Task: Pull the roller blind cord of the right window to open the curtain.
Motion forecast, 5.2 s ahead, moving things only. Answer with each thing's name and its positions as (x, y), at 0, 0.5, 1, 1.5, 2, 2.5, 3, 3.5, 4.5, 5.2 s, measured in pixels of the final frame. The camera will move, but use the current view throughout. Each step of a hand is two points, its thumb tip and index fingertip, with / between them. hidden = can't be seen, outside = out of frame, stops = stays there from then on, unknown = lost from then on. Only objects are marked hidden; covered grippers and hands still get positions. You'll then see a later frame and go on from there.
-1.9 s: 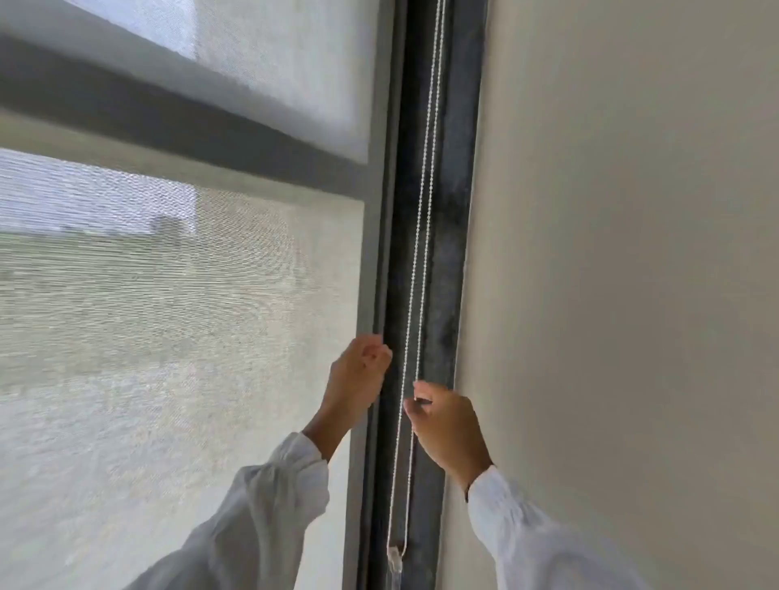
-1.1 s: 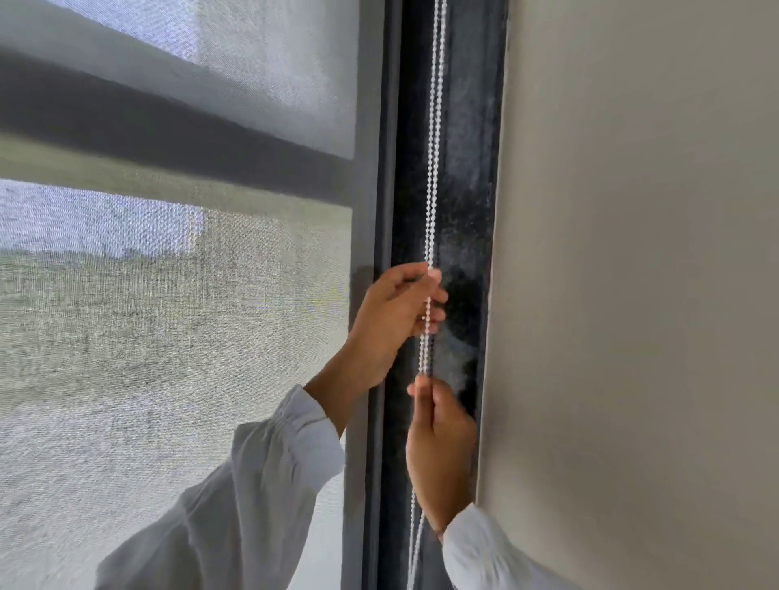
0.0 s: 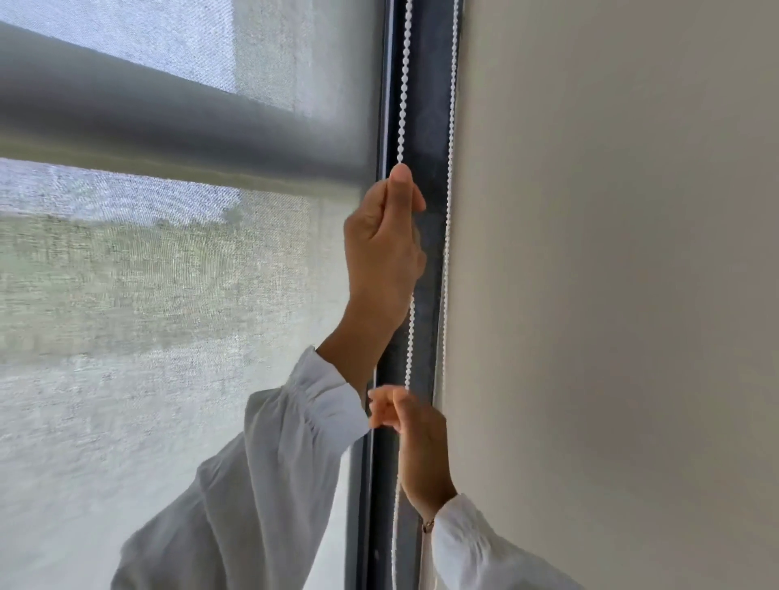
white beaded blind cord: (410, 298) (437, 324) (445, 339) hidden hidden hidden hidden hidden hidden hidden
grey fabric roller blind: (183, 292) (142, 302) (109, 299) (61, 283) outside (33, 306) (65, 273) (43, 265) (38, 230) (2, 220)
left hand: (398, 174)/(421, 213) (442, 390)/(452, 438) (373, 384)/(445, 421) unknown
right hand: (397, 389)/(368, 399) (445, 194)/(415, 192) (470, 128)/(417, 148) unknown

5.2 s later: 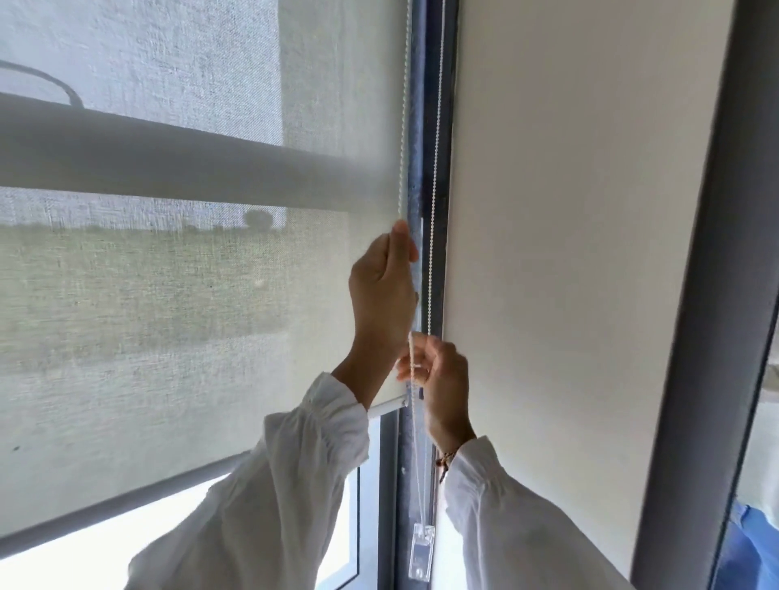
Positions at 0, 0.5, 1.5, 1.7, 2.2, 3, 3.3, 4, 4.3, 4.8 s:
white beaded blind cord: (411, 280) (442, 298) (445, 323) (452, 316) (455, 310) (459, 276) (461, 271) (446, 282) (441, 295) (459, 248)
grey fabric roller blind: (204, 237) (193, 214) (203, 191) (208, 192) (202, 158) (211, 140) (214, 134) (199, 87) (187, 87) (177, 58)
left hand: (398, 225)/(422, 260) (438, 374)/(442, 415) (441, 182)/(468, 206) (437, 206)/(456, 234) (458, 394)/(472, 424) (438, 194)/(472, 186) (464, 116)/(499, 122) (448, 359)/(460, 383) (440, 360)/(454, 384) (447, 344)/(463, 372)
right hand: (424, 331)/(396, 342) (448, 210)/(430, 211) (439, 368)/(421, 351) (457, 324)/(434, 322) (483, 198)/(470, 194) (463, 283)/(443, 300) (459, 299)/(438, 292) (469, 204)/(463, 190) (443, 193)/(431, 177) (465, 163)/(440, 180)

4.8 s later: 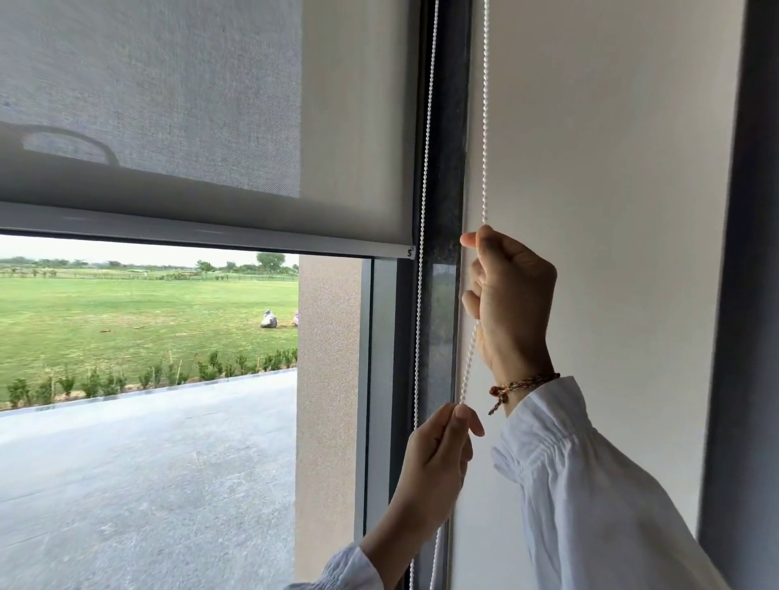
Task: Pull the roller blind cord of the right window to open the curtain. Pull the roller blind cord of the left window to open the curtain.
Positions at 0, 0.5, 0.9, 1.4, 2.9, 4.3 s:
white beaded blind cord: (477, 310) (474, 305) (486, 304) (474, 314) (470, 289) hidden
grey fabric roller blind: (209, 124) (206, 117) (206, 117) (225, 147) (225, 147) hidden
left hand: (465, 408)/(483, 442) (462, 402)/(482, 440) (466, 401)/(488, 437) (457, 404)/(476, 444) (431, 357)/(434, 348) unknown
right hand: (482, 227)/(458, 243) (479, 233)/(456, 244) (495, 235)/(473, 241) (484, 245)/(463, 252) (458, 298)/(475, 283) unknown

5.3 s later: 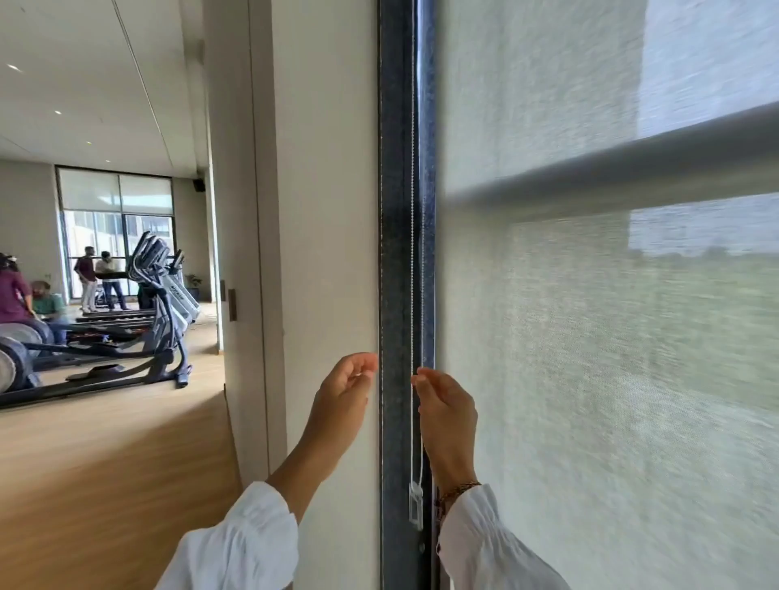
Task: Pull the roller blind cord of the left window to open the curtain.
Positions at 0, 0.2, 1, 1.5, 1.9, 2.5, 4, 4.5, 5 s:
white beaded blind cord: (416, 262) (416, 262) (386, 262) (368, 266) (373, 263) (190, 255) outside outside outside
grey fabric roller blind: (609, 298) (609, 298) (609, 298) (609, 298) (490, 273) (312, 272) (123, 283) (171, 291) (54, 186)
left hand: (369, 371)/(380, 358) (372, 323)/(382, 315) (400, 232)/(410, 226) (392, 219)/(396, 216) (375, 219)/(383, 238) (239, 255)/(258, 298) outside (60, 402)/(108, 448) (79, 185)/(146, 196)
right hand: (420, 380)/(411, 373) (418, 329)/(412, 326) (395, 281)/(392, 300) (374, 283)/(379, 309) (382, 278)/(383, 299) (306, 192)/(291, 192) (25, 309)/(133, 317) (117, 85)/(108, 114) (63, 209)/(10, 238)

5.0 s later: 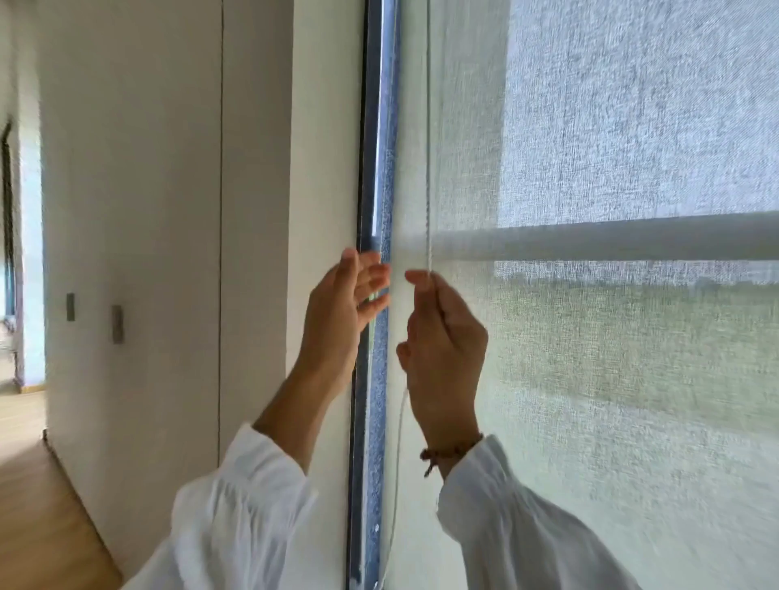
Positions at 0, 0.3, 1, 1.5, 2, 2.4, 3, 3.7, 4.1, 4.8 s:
white beaded blind cord: (426, 280) (409, 296) (409, 309) (404, 307) (403, 312) (409, 282) (423, 308) (390, 295) (382, 323) (331, 289)
grey fabric roller blind: (590, 298) (597, 305) (564, 303) (558, 304) (574, 303) (566, 280) (567, 277) (572, 255) (554, 233) (473, 222)
left hand: (352, 250)/(388, 259) (409, 125)/(429, 158) (412, 336)/(418, 385) (376, 343)/(408, 374) (406, 158)/(427, 184) (409, 279)/(421, 318) (385, 314)/(421, 349) (363, 135)/(373, 178) (391, 340)/(384, 382) (323, 171)/(344, 176)
right hand: (423, 277)/(398, 292) (403, 367)/(380, 347) (458, 244)/(434, 244) (424, 207)/(401, 232) (397, 378)/(377, 394) (453, 316)/(413, 321) (428, 234)/(409, 240) (387, 338)/(357, 355) (406, 235)/(391, 229) (330, 320)/(319, 316)

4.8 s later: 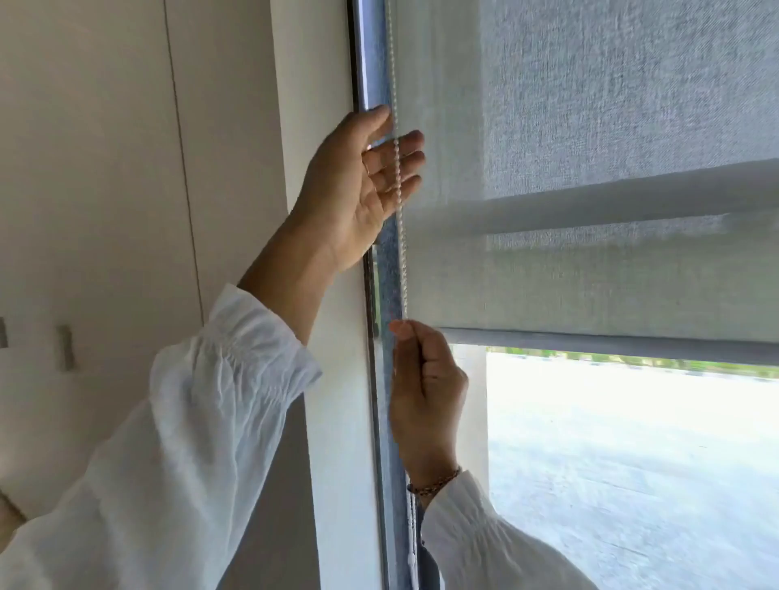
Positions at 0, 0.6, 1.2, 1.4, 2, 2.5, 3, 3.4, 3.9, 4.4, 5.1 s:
white beaded blind cord: (403, 286) (386, 289) (413, 278) (397, 257) (408, 229) (406, 239) (396, 246) (394, 243) (385, 252) (373, 253) (372, 263)
grey fabric roller blind: (588, 176) (552, 161) (564, 122) (569, 107) (599, 70) (611, 58) (603, 60) (607, 53) (612, 32) (600, 27) (603, 29)
left hand: (380, 115)/(405, 124) (386, 285)/(405, 321) (374, 321)/(409, 337) (335, 228)/(377, 228) (378, 75)/(401, 91) (382, 78)/(388, 99) (367, 97)/(378, 119) (359, 89)/(373, 119) (356, 111)/(374, 144) (343, 113)/(357, 145) (335, 118)/(348, 147)
right hand: (407, 330)/(390, 325) (439, 286)/(415, 279) (417, 217)/(399, 221) (400, 222)/(381, 226) (406, 256)/(385, 258) (408, 270)/(385, 271) (396, 280)/(380, 281) (397, 278)/(379, 280) (386, 296)/(368, 297) (378, 298)/(359, 297) (377, 302)/(359, 301)

